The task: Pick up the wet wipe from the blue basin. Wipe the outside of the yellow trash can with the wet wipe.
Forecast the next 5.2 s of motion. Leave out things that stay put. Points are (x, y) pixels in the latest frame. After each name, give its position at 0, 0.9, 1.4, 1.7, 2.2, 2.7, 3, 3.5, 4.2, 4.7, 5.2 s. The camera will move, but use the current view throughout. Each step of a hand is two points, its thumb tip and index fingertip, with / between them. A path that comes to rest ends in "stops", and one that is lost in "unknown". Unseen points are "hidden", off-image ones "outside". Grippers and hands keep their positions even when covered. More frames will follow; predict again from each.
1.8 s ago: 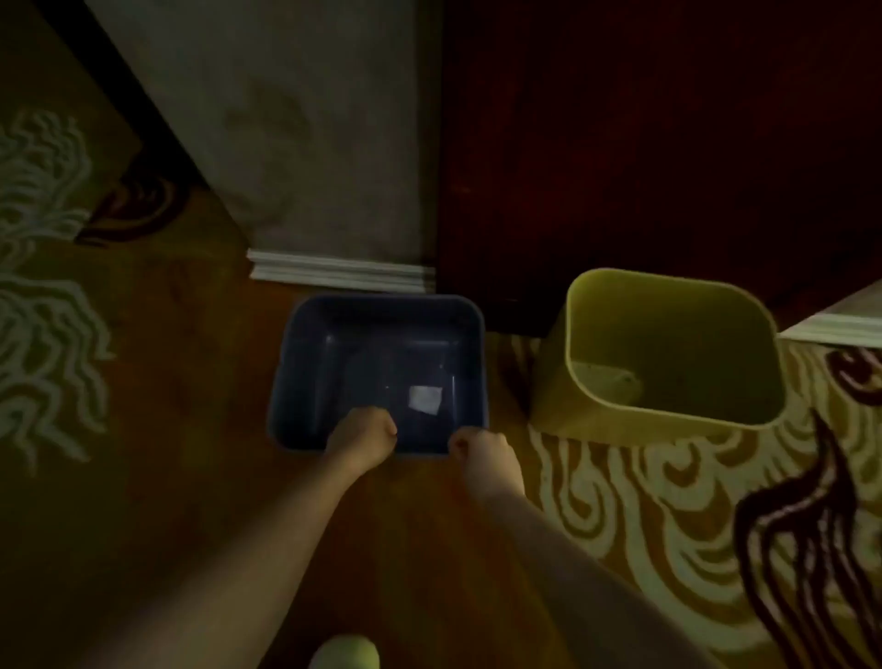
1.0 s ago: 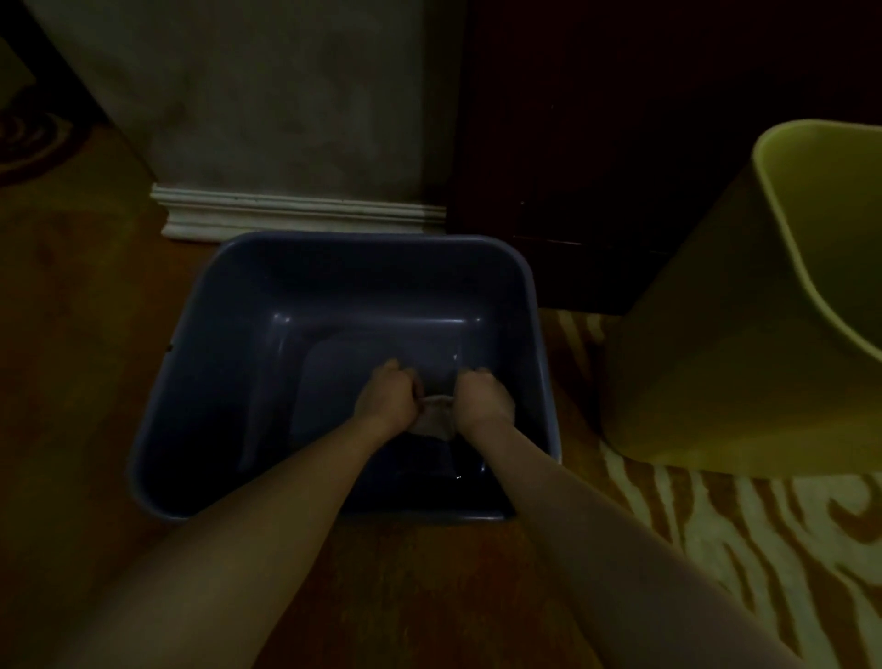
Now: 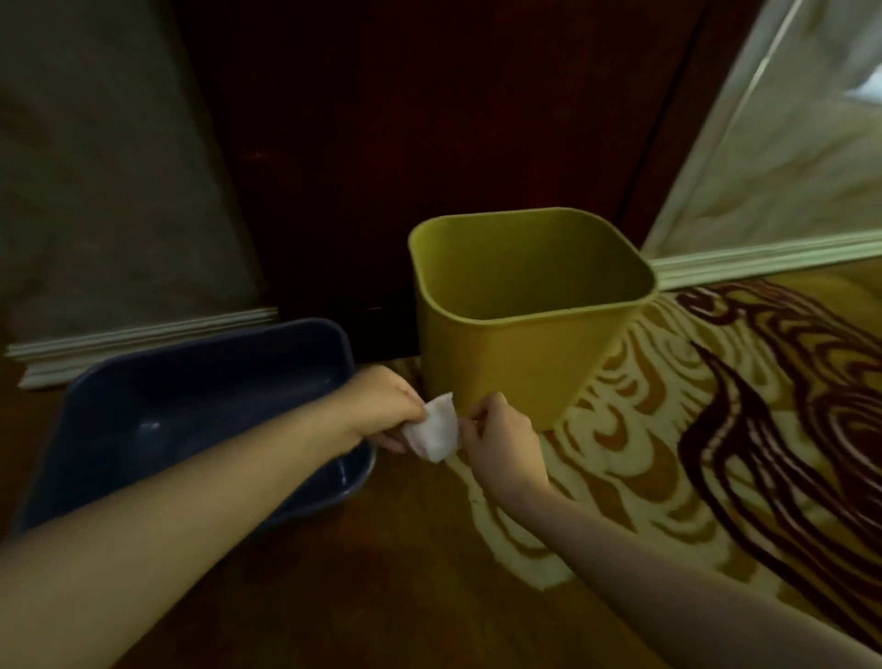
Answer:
white wet wipe: (434, 429) (607, 420) (637, 361) (640, 308) (656, 367) (564, 295) (613, 370) (554, 356) (640, 364) (680, 419) (652, 320)
yellow trash can: (524, 317) (524, 317) (502, 320) (512, 353) (519, 361) (512, 352) (503, 353) (503, 354) (509, 360) (516, 369) (514, 387)
left hand: (427, 415)/(435, 419) (579, 421)/(591, 422) (559, 308)/(548, 312) (573, 261)/(558, 271) (511, 262)/(516, 287) (487, 263)/(480, 273) (480, 267)/(471, 273) (477, 266)/(470, 271) (484, 271)/(476, 274) (498, 267)/(472, 281) (502, 253)/(472, 313)
right hand: (466, 410)/(472, 413) (591, 406)/(579, 421) (624, 352)/(614, 362) (620, 309)/(621, 307) (636, 371)/(634, 363) (536, 328)/(537, 298) (594, 374)/(591, 368) (520, 375)/(523, 364) (618, 365)/(614, 363) (672, 419)/(663, 418) (654, 312)/(644, 309)

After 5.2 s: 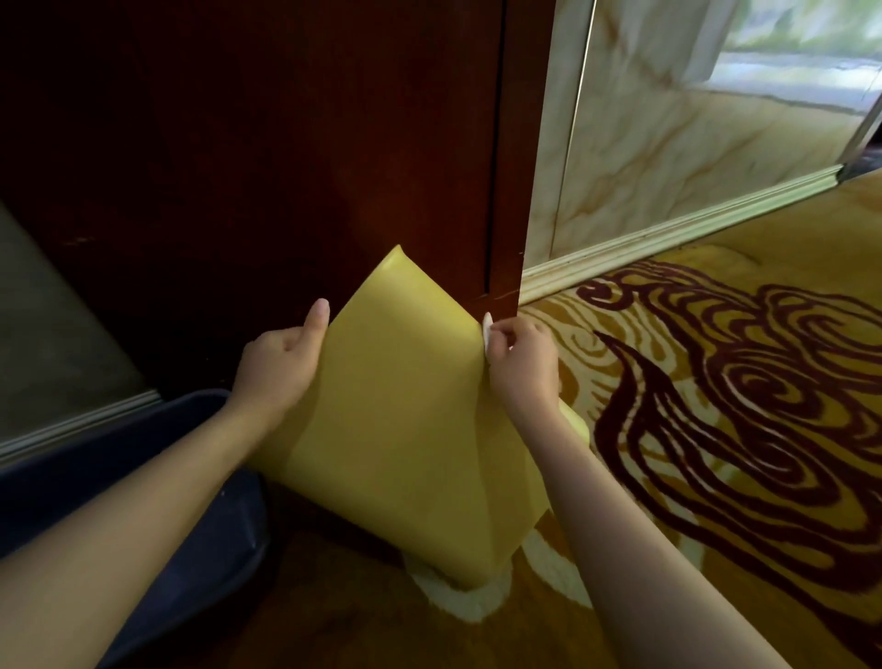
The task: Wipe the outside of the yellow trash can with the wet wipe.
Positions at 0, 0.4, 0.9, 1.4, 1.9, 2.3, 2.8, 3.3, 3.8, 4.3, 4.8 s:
white wet wipe: (487, 334) (463, 350) (526, 366) (543, 406) (398, 354) (570, 396) (510, 340) (394, 388) (584, 418) (493, 410) (401, 341)
yellow trash can: (413, 418) (396, 427) (405, 383) (414, 388) (422, 396) (422, 397) (433, 407) (418, 401) (430, 404) (400, 457) (435, 408)
left hand: (324, 299)/(325, 359) (387, 261)/(387, 294) (335, 293)/(357, 317) (340, 309)/(365, 316) (348, 312)/(365, 330) (355, 313)/(365, 309) (359, 331)/(377, 346) (360, 308)/(377, 320) (373, 325)/(393, 333) (338, 293)/(356, 353) (362, 304)/(383, 349)
right hand: (505, 322)/(499, 320) (468, 345)/(467, 347) (531, 373)/(528, 365) (541, 404)/(540, 403) (414, 371)/(406, 349) (580, 387)/(580, 389) (515, 340)/(513, 337) (395, 397)/(391, 386) (593, 417)/(589, 414) (501, 400)/(494, 394) (406, 335)/(404, 324)

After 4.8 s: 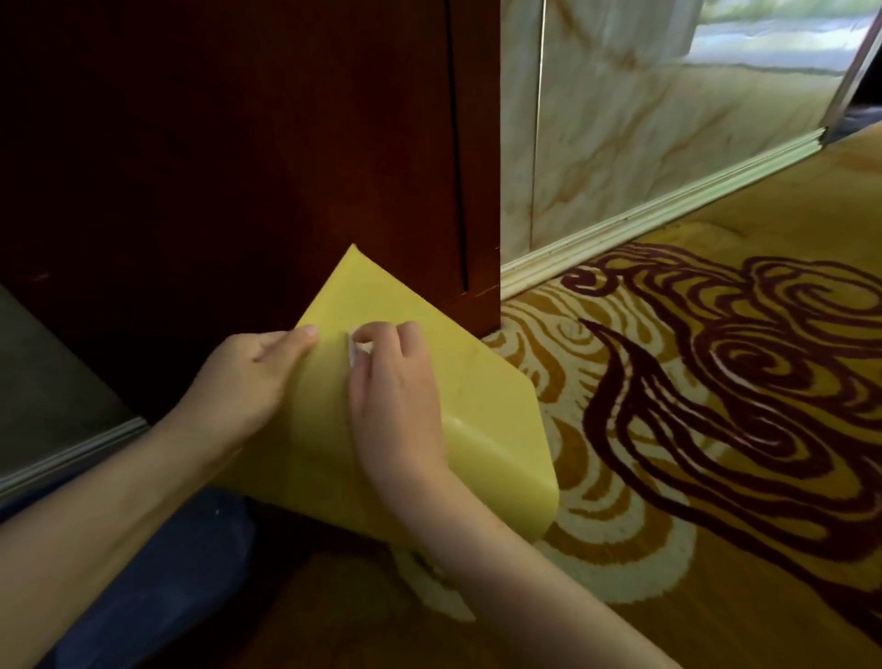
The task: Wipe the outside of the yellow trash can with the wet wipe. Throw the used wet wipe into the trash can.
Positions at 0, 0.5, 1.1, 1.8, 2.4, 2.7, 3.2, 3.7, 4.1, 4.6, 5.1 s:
white wet wipe: (354, 350) (526, 467) (508, 414) (513, 422) (522, 483) (545, 392) (464, 383) (570, 462) (483, 429) (523, 419) (451, 276)
yellow trash can: (393, 414) (388, 432) (372, 437) (380, 436) (376, 434) (390, 413) (395, 444) (389, 443) (378, 418) (340, 388) (333, 387)
left hand: (309, 317)/(336, 360) (320, 375)/(336, 414) (335, 322)/(326, 328) (351, 308)/(342, 309) (346, 310)/(346, 317) (336, 329)/(357, 340) (388, 300)/(393, 311) (347, 299)/(361, 317) (384, 295)/(372, 343) (471, 333)/(456, 369) (319, 427)/(287, 450)
right hand: (358, 343)/(357, 333) (538, 462)/(531, 465) (512, 411)/(509, 410) (523, 415)/(523, 413) (530, 474)/(527, 469) (559, 383)/(557, 372) (473, 374)/(470, 361) (587, 440)/(580, 433) (483, 428)/(483, 412) (523, 419)/(514, 417) (453, 276)/(449, 259)

